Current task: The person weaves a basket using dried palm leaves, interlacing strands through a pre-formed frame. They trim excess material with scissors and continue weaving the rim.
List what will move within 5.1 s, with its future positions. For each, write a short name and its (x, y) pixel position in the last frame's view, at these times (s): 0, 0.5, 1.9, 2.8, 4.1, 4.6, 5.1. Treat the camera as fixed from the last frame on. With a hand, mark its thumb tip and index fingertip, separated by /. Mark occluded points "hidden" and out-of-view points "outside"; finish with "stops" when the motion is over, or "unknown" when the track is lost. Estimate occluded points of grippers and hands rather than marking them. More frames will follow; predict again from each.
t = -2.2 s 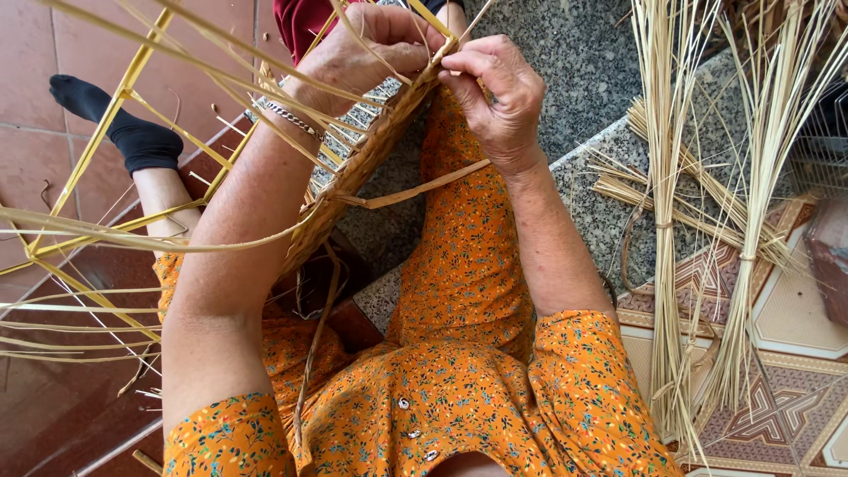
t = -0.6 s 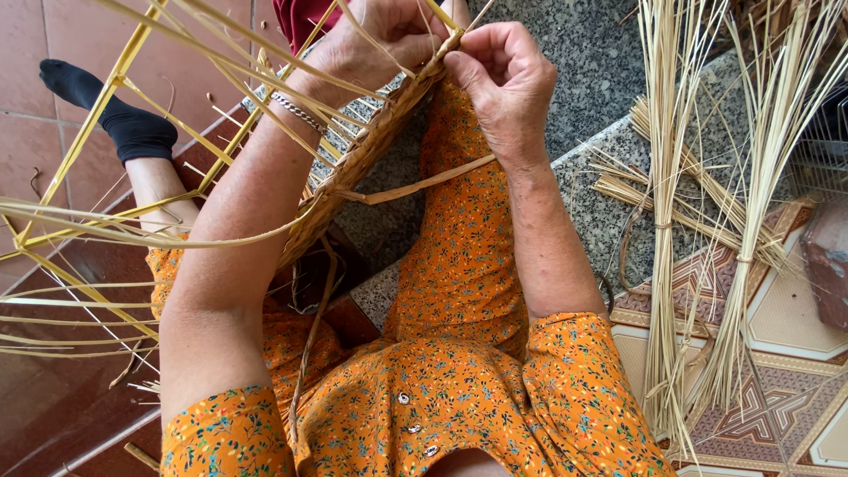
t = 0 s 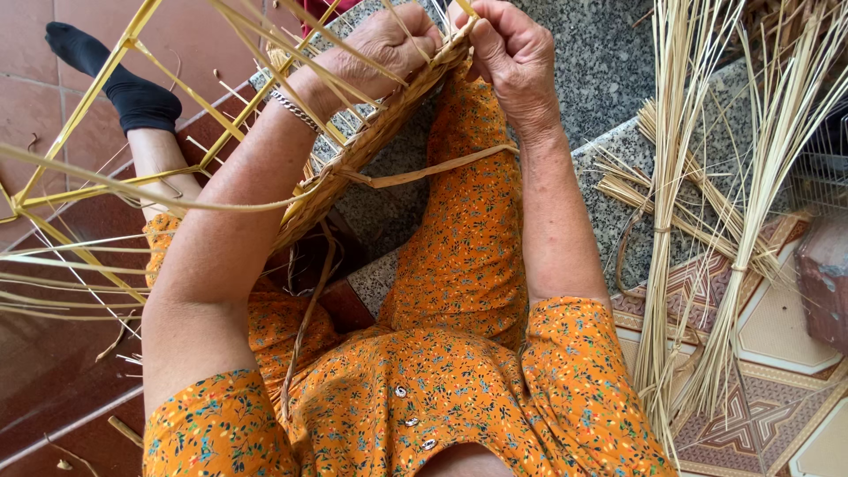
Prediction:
partly woven basket on yellow frame: (331, 152) (346, 163) (329, 153) (329, 163) (406, 106) (341, 161) (330, 170)
flat dried palm leaf strip: (427, 171) (427, 171) (404, 171) (204, 222) (202, 318) (336, 190) (354, 162)
left hand: (443, 38)/(436, 51) (294, 72)/(307, 82) (357, 131)/(344, 132) (193, 177)/(223, 174) (273, 223)/(248, 188) (282, 121)/(285, 123) (252, 124)/(265, 140)
right hand: (473, 27)/(459, 17) (493, 26)/(492, 37) (477, 164)/(482, 177) (387, 164)/(391, 160) (387, 155)/(397, 160) (386, 165)/(375, 158) (405, 146)/(386, 139)

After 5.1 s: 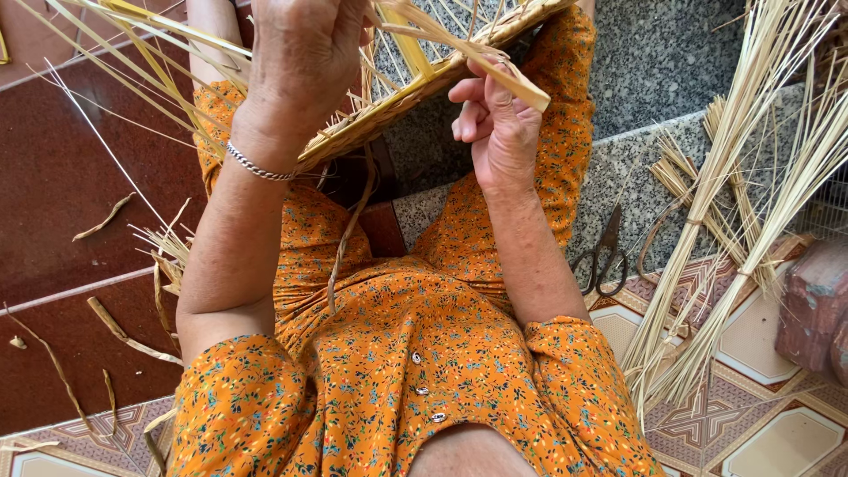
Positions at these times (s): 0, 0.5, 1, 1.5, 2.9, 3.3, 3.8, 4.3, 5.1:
partly woven basket on yellow frame: (404, 80) (408, 80) (466, 33) (416, 73) (402, 91) (397, 95) (401, 86) (425, 74) (427, 60)
flat dried palm leaf strip: (490, 66) (495, 70) (535, 60) (492, 62) (544, 59) (496, 136) (521, 76) (513, 80) (428, 139)
left hand: outside/(366, 15) (383, 15)/(395, 23) (434, 86)/(432, 50) (427, 39)/(414, 27) (429, 53)/(426, 48) (425, 64)/(431, 61) (436, 57)/(430, 53) (438, 44)/(442, 39) (436, 53)/(432, 40)
right hand: (498, 75)/(473, 62) (499, 68)/(480, 64) (474, 97)/(465, 91) (449, 78)/(452, 71) (442, 76)/(452, 77) (444, 80)/(449, 77) (444, 75)/(454, 72) (443, 127)/(449, 132) (427, 163)/(447, 156)

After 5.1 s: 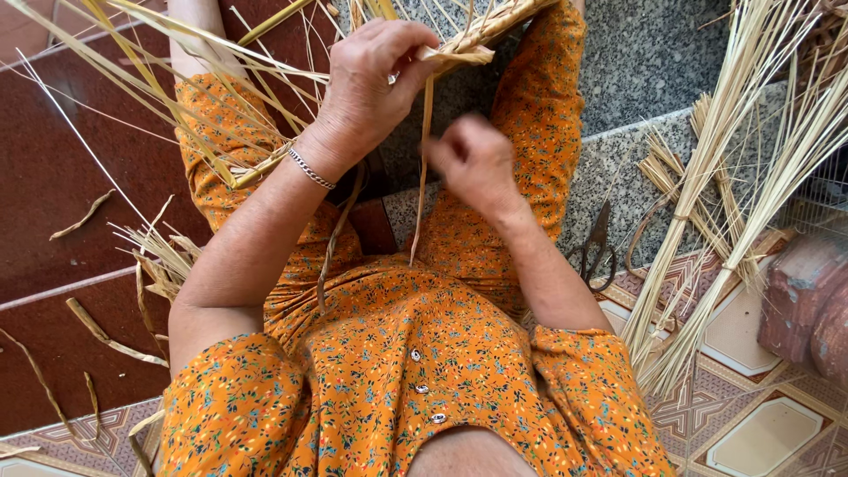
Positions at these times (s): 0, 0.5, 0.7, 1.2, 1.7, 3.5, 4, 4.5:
partly woven basket on yellow frame: (424, 60) (421, 68) (421, 68) (426, 62) (418, 61) (396, 80) (400, 78) (399, 74)
flat dried palm leaf strip: (425, 139) (418, 139) (411, 161) (428, 154) (420, 157) hidden hidden (448, 50)
left hand: (433, 53)/(429, 39) (415, 78)/(428, 56) (419, 77)/(427, 56) (421, 80)/(422, 54) (421, 80)/(412, 78) unknown
right hand: (422, 163)/(442, 156) (411, 161)/(418, 159) (408, 193)/(413, 190) (431, 120)/(432, 123) (409, 148)/(420, 158) (433, 88)/(436, 84) (433, 75)/(438, 65) (436, 82)/(469, 58)

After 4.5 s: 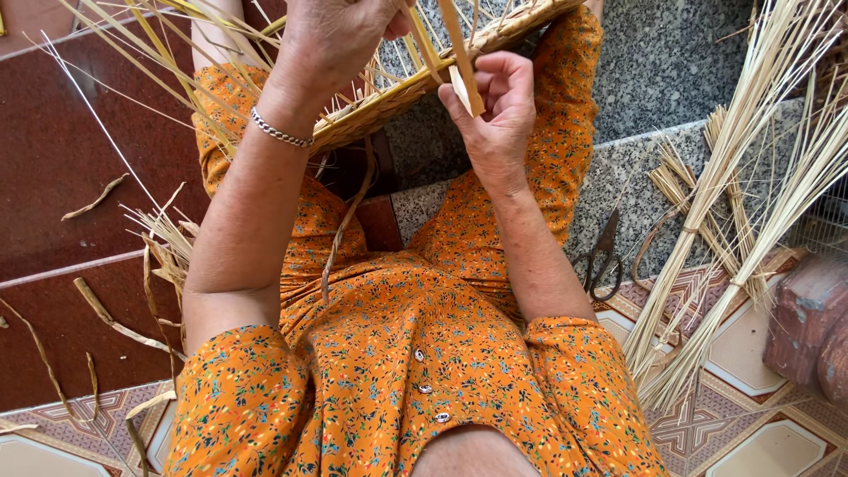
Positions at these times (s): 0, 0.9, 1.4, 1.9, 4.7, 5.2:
flat dried palm leaf strip: (460, 56) (491, 28) (501, 38) (446, 77) hidden hidden
left hand: outside/(404, 1) (439, 32)/(435, 20) (450, 53)/(442, 43) (455, 32)/(444, 42) unknown
right hand: (447, 87)/(480, 64) (455, 78)/(468, 54) (451, 73)/(470, 73) (442, 96)/(450, 105) (431, 104)/(427, 75) (436, 109)/(422, 80)

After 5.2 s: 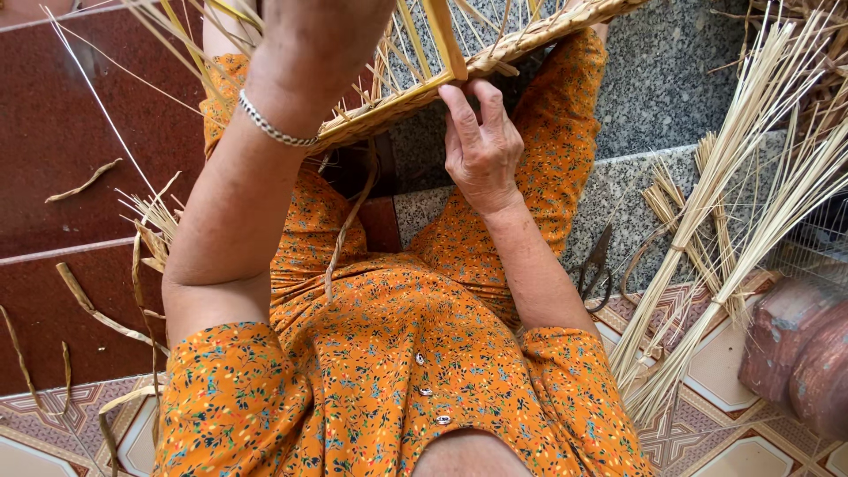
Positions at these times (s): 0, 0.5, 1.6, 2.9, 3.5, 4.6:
flat dried palm leaf strip: hidden (438, 46) (481, 64) (461, 168) (444, 130) (416, 43)
right hand: (454, 112)/(446, 83) (448, 114)/(453, 85) (450, 103)/(451, 78) (495, 213)/(509, 191) (433, 148)/(440, 162) (433, 67)/(431, 41)

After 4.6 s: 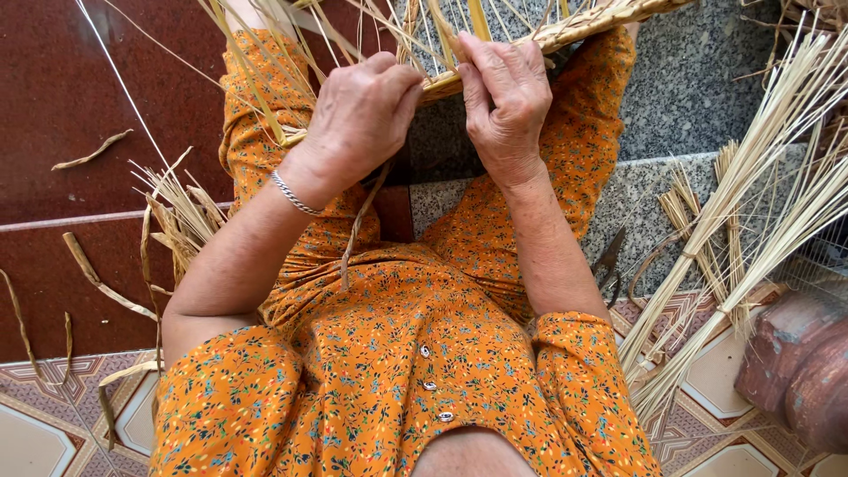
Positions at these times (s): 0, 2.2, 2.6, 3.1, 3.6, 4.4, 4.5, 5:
flat dried palm leaf strip: (448, 33) (491, 54) (528, 37) (540, 47) (525, 53) (534, 50) (543, 48) (515, 63)
left hand: (423, 82)/(418, 76) (417, 4)/(420, 8) (460, 47)/(453, 40) (448, 29)/(444, 30) (458, 51)/(455, 33) (481, 59)/(466, 34) (474, 60)/(457, 44) (467, 30)/(457, 29)
right hand: (462, 58)/(463, 32) (464, 97)/(471, 86) (471, 94)/(486, 80) (474, 84)/(487, 83) (471, 78)/(490, 85) (470, 83)/(484, 81) (469, 90)/(482, 84) (480, 149)/(486, 153)

